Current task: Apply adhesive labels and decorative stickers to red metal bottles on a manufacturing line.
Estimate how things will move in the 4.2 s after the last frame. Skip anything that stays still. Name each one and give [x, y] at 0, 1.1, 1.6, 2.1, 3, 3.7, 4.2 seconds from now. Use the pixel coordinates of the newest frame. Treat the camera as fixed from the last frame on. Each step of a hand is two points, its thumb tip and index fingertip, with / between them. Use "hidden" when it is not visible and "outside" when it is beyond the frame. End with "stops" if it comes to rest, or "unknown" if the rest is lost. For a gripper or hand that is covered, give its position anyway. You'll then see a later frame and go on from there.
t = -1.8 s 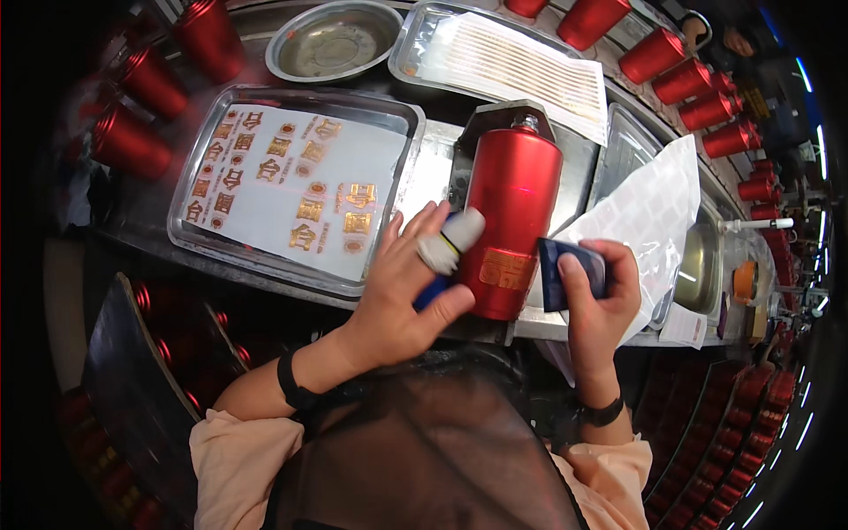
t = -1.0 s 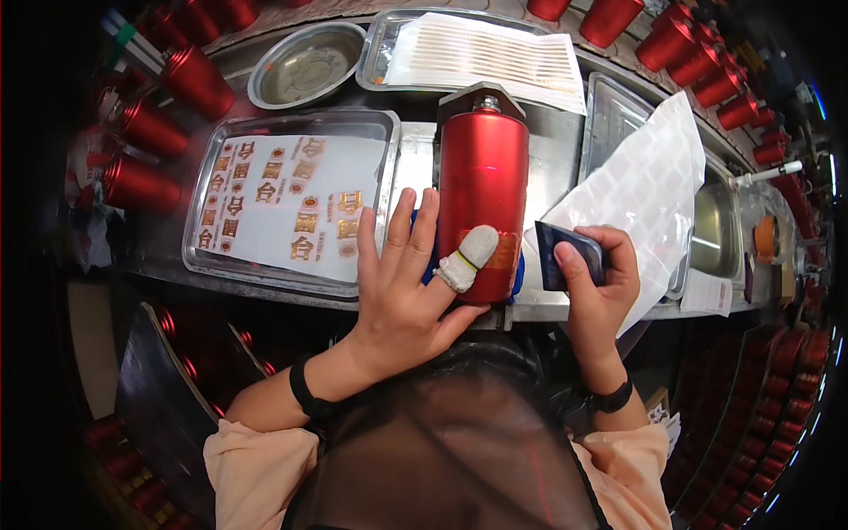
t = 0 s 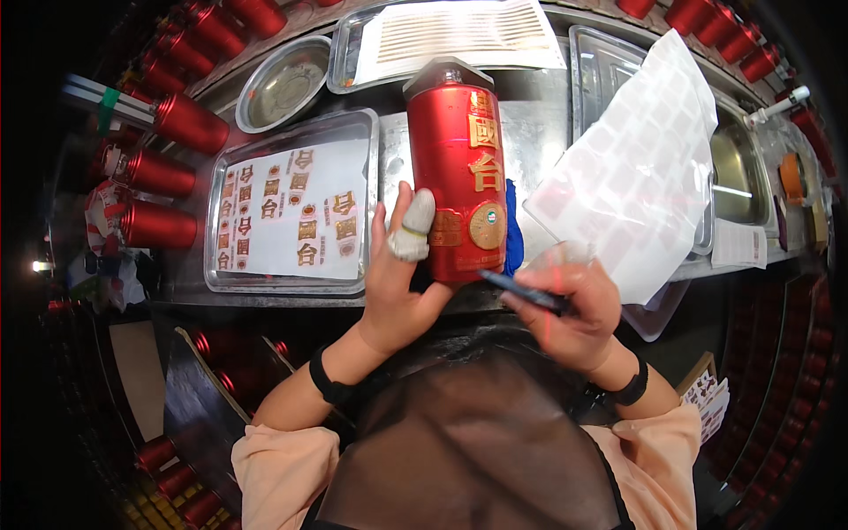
dark blue scraper card: [527, 291] [538, 255] [560, 290] [525, 287] stops
left hand: [463, 275]/[433, 202] [490, 295]/[468, 205] [473, 290]/[417, 171] [452, 226]/[421, 175] [462, 232]/[427, 173] [460, 210]/[442, 188] [473, 233]/[440, 186]
right hand: [512, 294]/[520, 284] [530, 250]/[544, 229] [543, 237]/[535, 246] [491, 226]/[514, 224] [484, 236]/[516, 226] [488, 214]/[513, 227] [487, 230]/[516, 226]

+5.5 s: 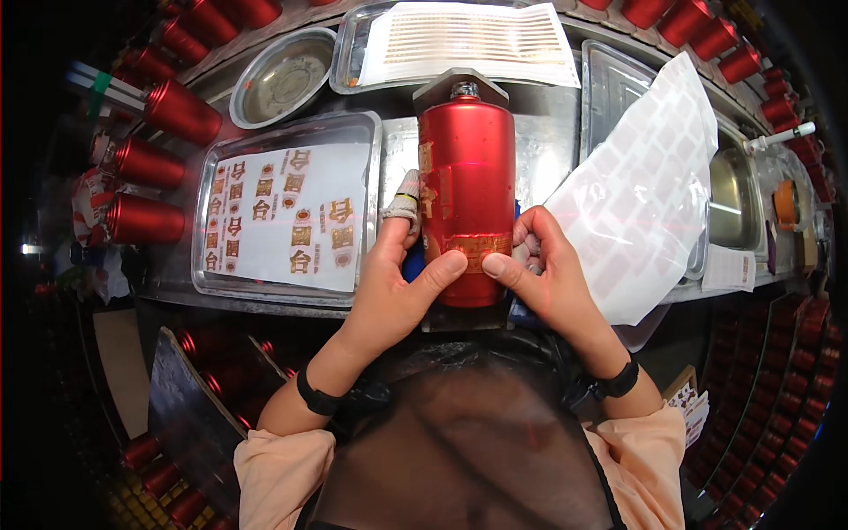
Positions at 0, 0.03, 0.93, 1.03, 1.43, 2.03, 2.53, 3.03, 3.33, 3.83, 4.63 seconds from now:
dark blue scraper card: [521, 313] [521, 312] [520, 307] [521, 307] [514, 308] [534, 311] [544, 299] [545, 307] [535, 306] [566, 258] [530, 311]
left hand: [466, 254]/[425, 180] [465, 254]/[425, 180] [449, 231]/[429, 183] [455, 236]/[430, 182] [464, 239]/[435, 186] [449, 234]/[423, 179] [455, 246]/[423, 184] [468, 244]/[429, 186] [469, 242]/[435, 185] [457, 251]/[422, 185] [453, 250]/[420, 184]
right hand: [487, 258]/[520, 246] [486, 259]/[520, 246] [489, 242]/[521, 246] [488, 244]/[519, 246] [481, 249]/[519, 248] [499, 248]/[518, 246] [508, 240]/[519, 245] [497, 255]/[515, 247] [491, 247]/[512, 251] [574, 229]/[573, 227] [500, 252]/[517, 260]

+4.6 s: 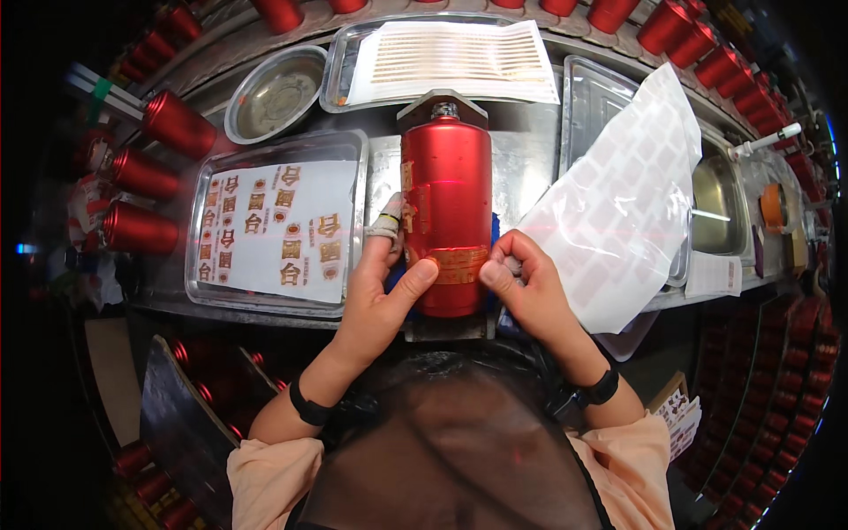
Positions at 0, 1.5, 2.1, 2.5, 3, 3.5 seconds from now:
red metal bottle with gold decals: [448, 213] [448, 211] [447, 212] [447, 212] [448, 195] [451, 213]
dark blue scraper card: [509, 321] [510, 266] [525, 249] [535, 272] [554, 268] [478, 306]
left hand: [433, 262]/[403, 200] [439, 246]/[415, 197] [429, 249]/[412, 199] [439, 299]/[432, 241] [479, 309]/[477, 273] [433, 308]/[411, 239]
right hand: [479, 264]/[496, 271] [508, 254]/[525, 239] [521, 244]/[542, 227] [529, 276]/[547, 260] [554, 267]/[575, 246] [494, 315]/[477, 307]

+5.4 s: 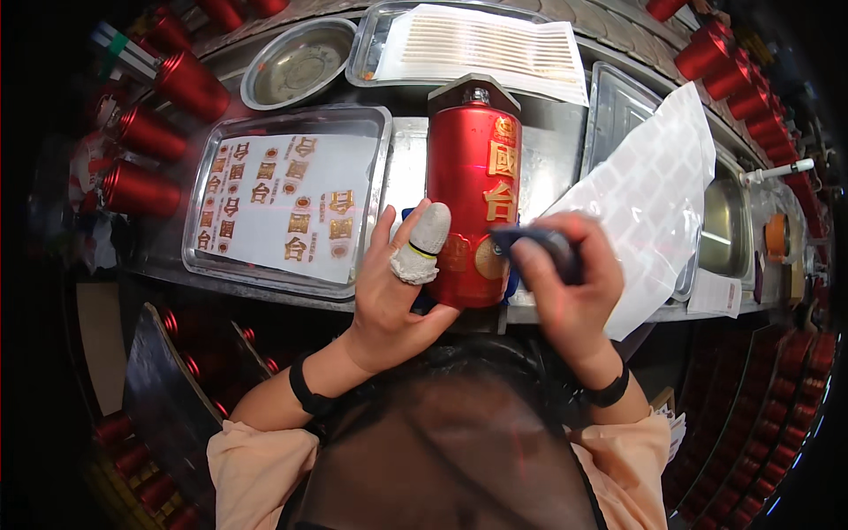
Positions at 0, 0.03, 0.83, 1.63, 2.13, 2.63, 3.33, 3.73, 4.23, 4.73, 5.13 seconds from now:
dark blue scraper card: [541, 250] [551, 240] [523, 271] [523, 273] [548, 284] [596, 141] [582, 108] [660, 238] [590, 335] [539, 349] [541, 339]
thin gold decal strip: hidden hidden hidden hidden hidden hidden [534, 66] [582, 124] [563, 300] [484, 309] [474, 299]
left hand: [451, 296]/[443, 216] [451, 296]/[444, 215] [447, 288]/[470, 217] [464, 287]/[465, 201] [476, 289]/[476, 198] [467, 295]/[422, 158] [410, 85]/[414, 49] [528, 91]/[530, 60] [500, 314]/[537, 283] [448, 310]/[460, 258] [423, 291]/[402, 218]
right hand: [528, 250]/[544, 233] [538, 241]/[554, 227] [517, 287]/[518, 270] [504, 295]/[513, 280] [531, 290]/[549, 275] [595, 104]/[594, 118] [580, 75]/[583, 78] [649, 158]/[645, 166] [602, 292]/[596, 266] [518, 313]/[523, 314] [525, 302]/[529, 302]

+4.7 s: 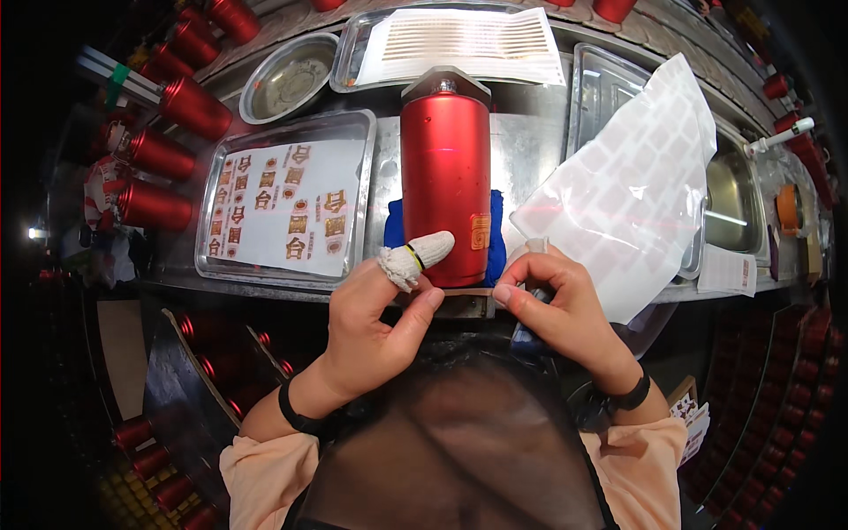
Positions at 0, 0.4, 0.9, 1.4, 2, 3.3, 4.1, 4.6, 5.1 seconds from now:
dark blue scraper card: [527, 331] [531, 321] [533, 321] [530, 319] [523, 315] [543, 326] [540, 324] [533, 322] [521, 315]
thin gold decal strip: [466, 291] [458, 283] [471, 281] [466, 282] [468, 281] [471, 282] [478, 281] [478, 280] [487, 276]
left hand: [429, 293]/[435, 240] [407, 277]/[384, 209] [435, 278]/[396, 200] [408, 282]/[388, 222] [415, 302]/[425, 280] [434, 280]/[397, 199] [441, 283]/[399, 201] [424, 305]/[438, 284] [456, 294]/[444, 295]
right hand: [502, 294]/[509, 296] [511, 284]/[517, 284] [518, 278]/[523, 282] [514, 277]/[520, 281] [505, 273]/[510, 274] [528, 284]/[533, 288] [523, 280]/[529, 284] [515, 278]/[521, 279] [505, 272]/[510, 271]

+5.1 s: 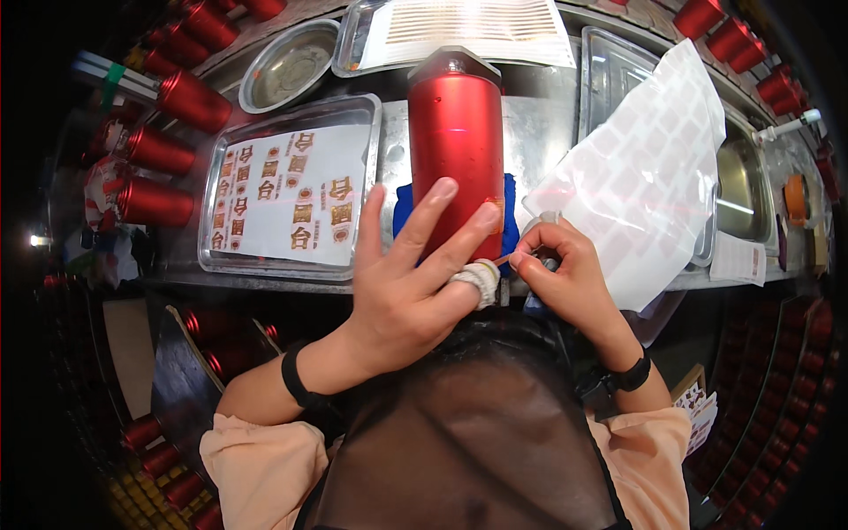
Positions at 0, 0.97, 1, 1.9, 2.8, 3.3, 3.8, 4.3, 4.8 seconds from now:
dark blue scraper card: [535, 302] [536, 308] [535, 307] [530, 305] [532, 316] [526, 314] [533, 312] [524, 321] [527, 313]
thin gold decal strip: [501, 261] [487, 266] [491, 265] [495, 263] [478, 268] [472, 268] [488, 266] [468, 269] hidden
left hand: [469, 280]/[457, 282] [438, 274]/[454, 266] [444, 276]/[460, 270] [459, 270]/[465, 268] [443, 269]/[450, 262] [442, 270]/[448, 267] [453, 268]/[461, 271] [442, 266]/[438, 261] [467, 271]/[462, 272]
right hand: [519, 258]/[523, 256] [520, 265]/[524, 266] [519, 264]/[523, 265] [512, 263]/[519, 264] [512, 269]/[520, 271] [507, 269]/[516, 270] [514, 267]/[520, 269] [500, 272]/[509, 277] [497, 267]/[508, 266]

